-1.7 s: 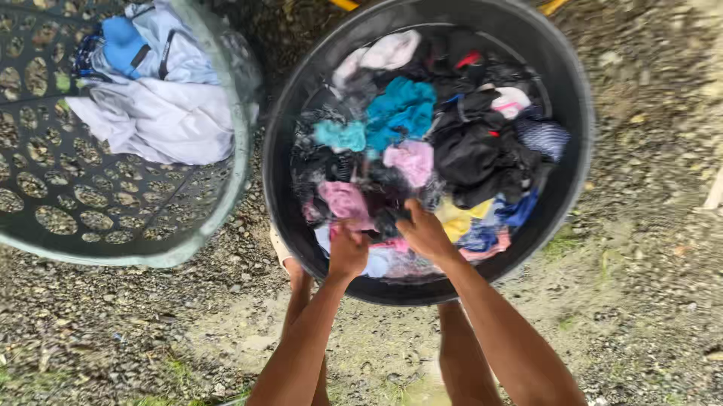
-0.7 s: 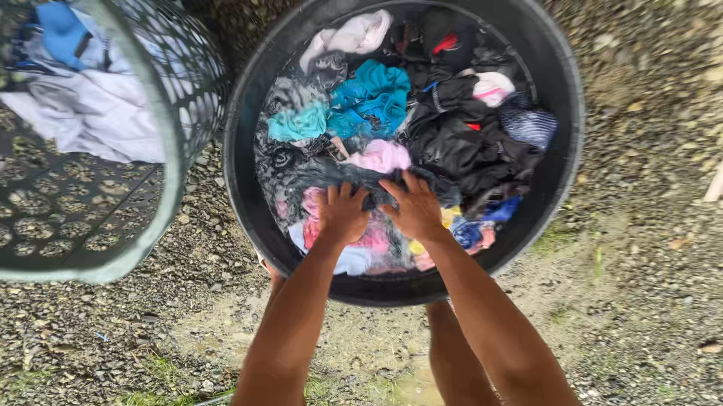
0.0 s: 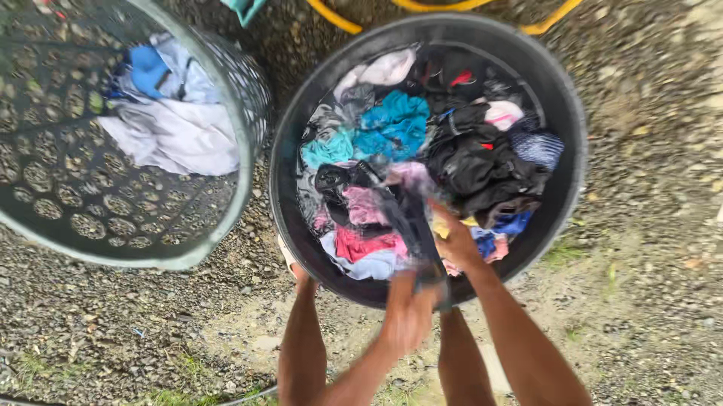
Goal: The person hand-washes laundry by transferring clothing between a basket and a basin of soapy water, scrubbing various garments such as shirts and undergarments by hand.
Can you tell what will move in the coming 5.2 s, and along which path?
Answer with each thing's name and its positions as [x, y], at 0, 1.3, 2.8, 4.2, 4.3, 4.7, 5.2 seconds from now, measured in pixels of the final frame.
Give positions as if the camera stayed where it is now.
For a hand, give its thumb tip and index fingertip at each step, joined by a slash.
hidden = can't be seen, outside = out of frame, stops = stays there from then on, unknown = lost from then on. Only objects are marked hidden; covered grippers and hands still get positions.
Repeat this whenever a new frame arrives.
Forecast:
dark grey garment: [411, 231] [408, 195] [460, 308] [455, 317] [440, 296] [263, 202] [174, 93]
left hand: [435, 303]/[435, 302] [372, 224]/[361, 216] [397, 287]/[417, 284] [456, 384]/[467, 367] [434, 370]/[426, 354] [165, 222]/[164, 220] [272, 236]/[278, 224]
right hand: [436, 236]/[432, 206] [420, 229]/[425, 213] [507, 356]/[505, 303] [429, 291]/[426, 282] [428, 266]/[430, 273] [244, 216]/[258, 191] [367, 171]/[368, 164]

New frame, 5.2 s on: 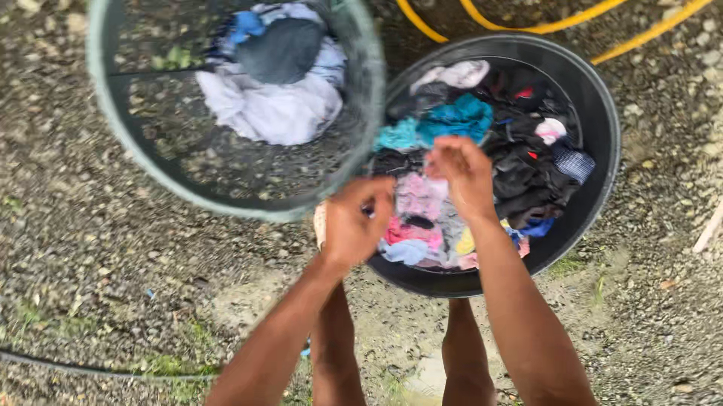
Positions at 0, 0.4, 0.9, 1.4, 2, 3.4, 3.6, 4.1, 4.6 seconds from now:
black garment: [522, 175] [509, 174] [474, 244] [482, 207] [447, 180] [474, 190] [456, 163] [495, 196] [557, 249]
left hand: [382, 190]/[386, 181] [429, 217]/[428, 212] [405, 214]/[424, 214] [377, 214]/[376, 220] [435, 179]/[426, 159] [415, 216]/[411, 210] [434, 190]/[435, 179] [438, 184]/[429, 184] [626, 373]/[601, 363]
right hand: [442, 148]/[442, 143] [459, 216]/[473, 202] [535, 303]/[504, 288] [588, 263]/[592, 259] [445, 196]/[453, 166] [550, 212]/[555, 203] [467, 199]/[471, 176] [463, 212]/[467, 196] [506, 215]/[517, 192]

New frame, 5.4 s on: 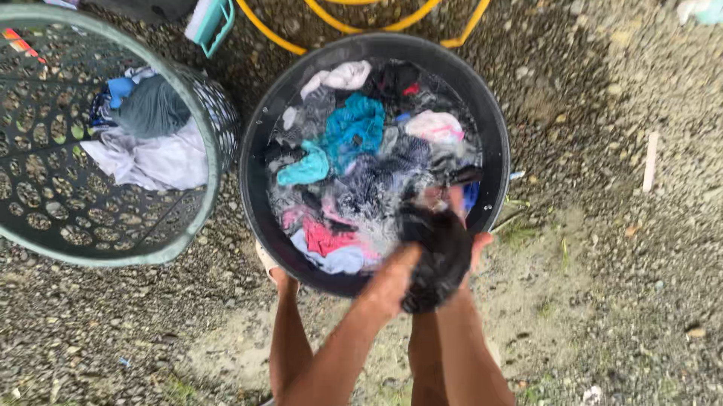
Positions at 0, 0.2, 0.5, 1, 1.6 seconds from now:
black garment: [433, 255] [414, 266] [394, 281] [425, 296] [313, 196]
left hand: [398, 247]/[406, 247] [378, 249]/[397, 252] [356, 239]/[382, 237] [464, 373]/[455, 357] [283, 221]/[267, 216]
right hand: [493, 235]/[442, 197] [471, 255]/[448, 224] [439, 298]/[419, 266] [403, 288]/[391, 288] [348, 171]/[338, 159]

